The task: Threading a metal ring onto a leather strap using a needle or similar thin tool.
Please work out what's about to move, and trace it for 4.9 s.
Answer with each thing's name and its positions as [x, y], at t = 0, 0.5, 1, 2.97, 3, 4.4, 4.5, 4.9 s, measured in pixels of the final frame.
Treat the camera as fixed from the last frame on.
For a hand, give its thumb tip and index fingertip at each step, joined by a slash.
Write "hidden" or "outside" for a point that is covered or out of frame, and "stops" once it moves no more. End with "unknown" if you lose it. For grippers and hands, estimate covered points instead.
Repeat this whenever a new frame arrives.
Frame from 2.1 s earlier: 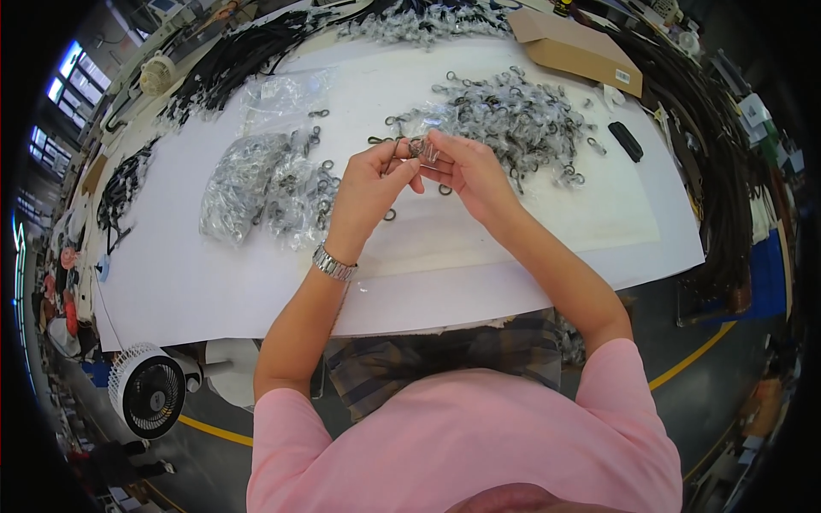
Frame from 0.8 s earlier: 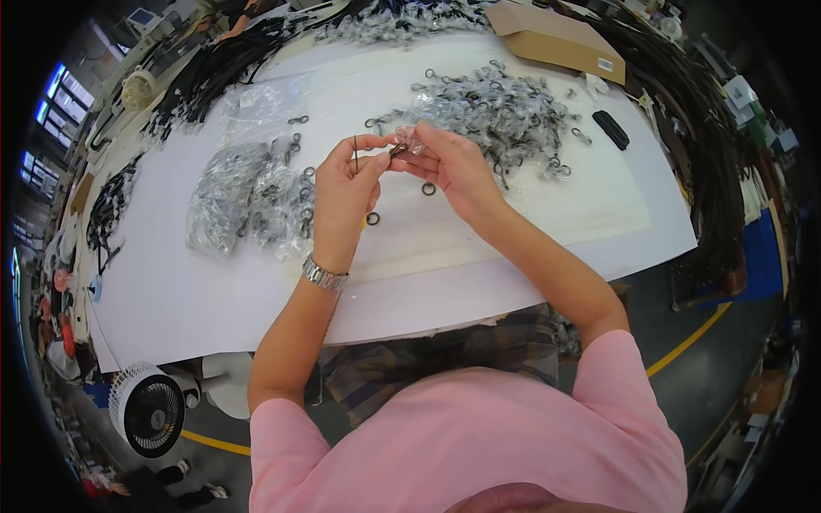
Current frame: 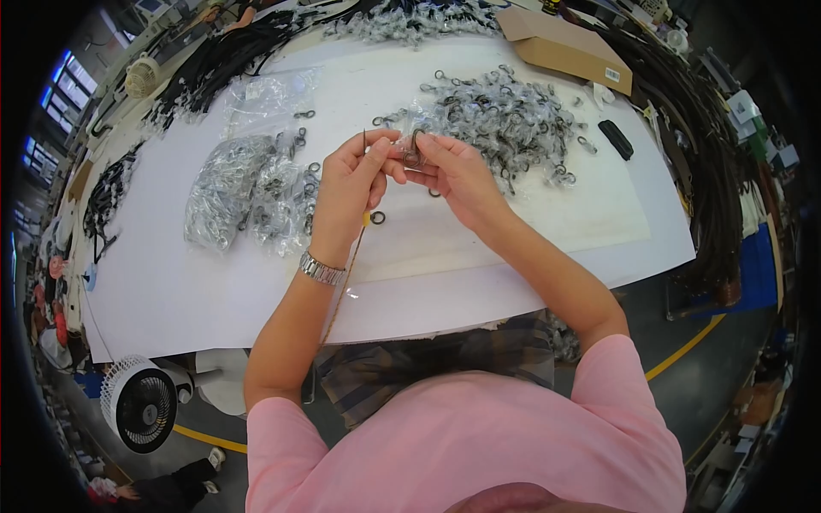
thin needle tool with cord: [364, 145] [373, 148] [368, 148] [332, 133] [345, 134] [298, 116] [301, 116] [314, 130]
dark metal swivel clasp: [410, 147] [412, 176] [406, 167] [393, 157] [396, 157] hidden hidden hidden
dark metal swivel clasp: hidden hidden hidden [324, 265] [324, 265] [324, 265] [324, 265] [338, 252]
small clear plastic sleeve: [405, 147] [395, 159] [384, 155] [370, 144] [377, 145] hidden hidden hidden
left hand: [391, 142]/[403, 138] [401, 153]/[402, 158] [389, 154]/[388, 160] [353, 138]/[358, 141] [356, 139]/[363, 139] [306, 116]/[321, 113] [315, 119]/[327, 119] [325, 132]/[337, 135]
right hand: [425, 132]/[406, 143] [411, 152]/[401, 173] [402, 173]/[400, 169] [406, 164]/[401, 176] [404, 162]/[400, 176] [347, 272]/[361, 236] [345, 276]/[356, 248] [326, 266]/[339, 250]

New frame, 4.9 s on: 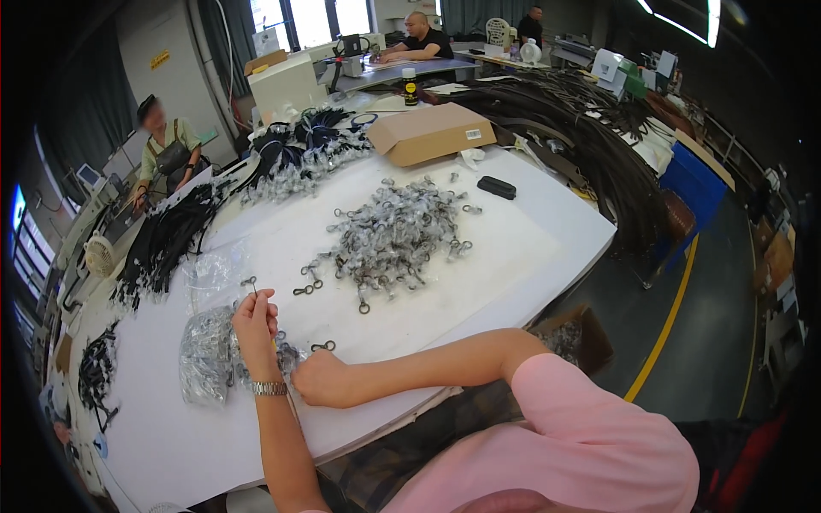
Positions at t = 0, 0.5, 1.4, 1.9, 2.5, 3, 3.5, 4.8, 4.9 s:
thin needle tool with cord: [255, 294] [258, 294] [301, 303] [307, 302] [309, 309] [310, 308] [289, 303] [311, 303] [309, 304]
dark metal swivel clasp: [302, 379] [311, 364] [330, 303] [333, 303] [338, 305] [347, 311] [349, 299] [324, 296] [321, 298]
small clear plastic sleeve: hidden hidden [326, 314] [329, 317] [338, 320] [343, 323] [340, 306] [333, 287] [336, 285]
left hand: [264, 293]/[273, 292] [265, 294]/[274, 295] [313, 305]/[314, 318] [316, 302]/[318, 323] [321, 304]/[320, 327] [323, 306]/[325, 315] [309, 296]/[314, 302] [332, 300]/[337, 298] [329, 298]/[333, 296]
right hand: [305, 398]/[311, 382] [327, 362]/[330, 359] [328, 310]/[330, 314] [327, 308]/[329, 312] [330, 315]/[334, 321] [335, 320]/[340, 327] [334, 291]/[336, 305] [338, 271]/[329, 283] [340, 264]/[332, 276]

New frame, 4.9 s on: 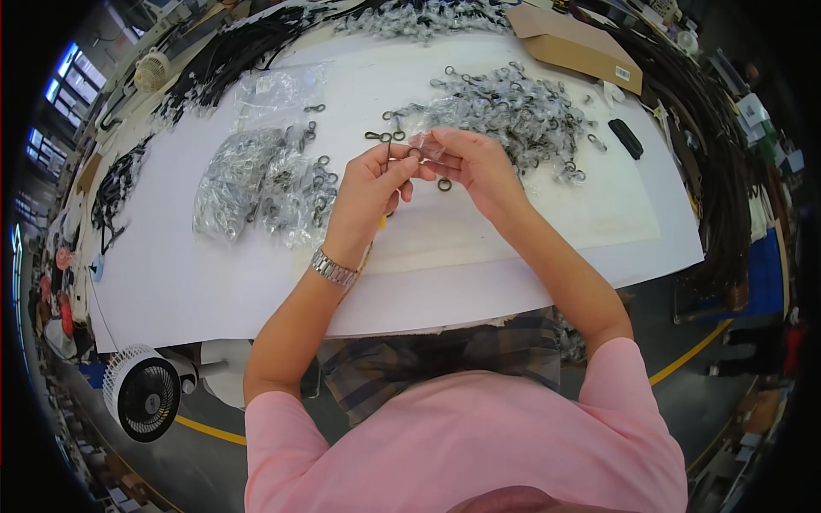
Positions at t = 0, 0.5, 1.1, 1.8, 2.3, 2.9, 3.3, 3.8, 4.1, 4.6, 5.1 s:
thin needle tool with cord: [387, 156] [373, 152] [358, 151] [378, 156] [372, 144] [370, 148] [375, 165] [327, 163] hidden hidden hidden
dark metal swivel clasp: [416, 155] [420, 167] [407, 145] [417, 147] [419, 173] [409, 175] [402, 172] [396, 158] [417, 165] [412, 158] [411, 153]
small clear plastic sleeve: [428, 147] [431, 141] [422, 141] [420, 150] [414, 161] [390, 154] [398, 161] [366, 146] [413, 167] [411, 158] [410, 151]
left hand: [416, 158]/[420, 158] [410, 148]/[409, 154] [396, 143]/[394, 149] [414, 155]/[410, 167] [405, 150]/[410, 154] [403, 154]/[398, 158] [405, 167]/[402, 168] [334, 132]/[346, 139] [407, 167]/[426, 152] [408, 165]/[424, 152] [401, 156]/[414, 144]
right hand: [446, 126]/[427, 135] [448, 124]/[429, 137] [444, 130]/[423, 137] [438, 134]/[415, 144] [417, 149]/[409, 168] [406, 165]/[406, 187] [402, 178]/[400, 194] [406, 165]/[406, 184] [430, 165]/[431, 182] [423, 163]/[422, 175] [425, 154]/[413, 173]

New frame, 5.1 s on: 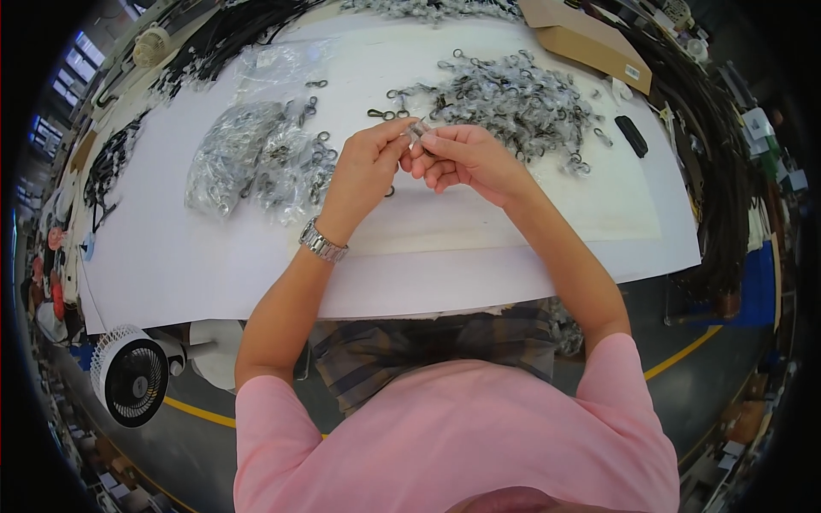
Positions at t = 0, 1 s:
left hand: [406, 135]/[420, 124] [316, 95]/[324, 96]
right hand: [431, 135]/[417, 153] [374, 158]/[386, 147]

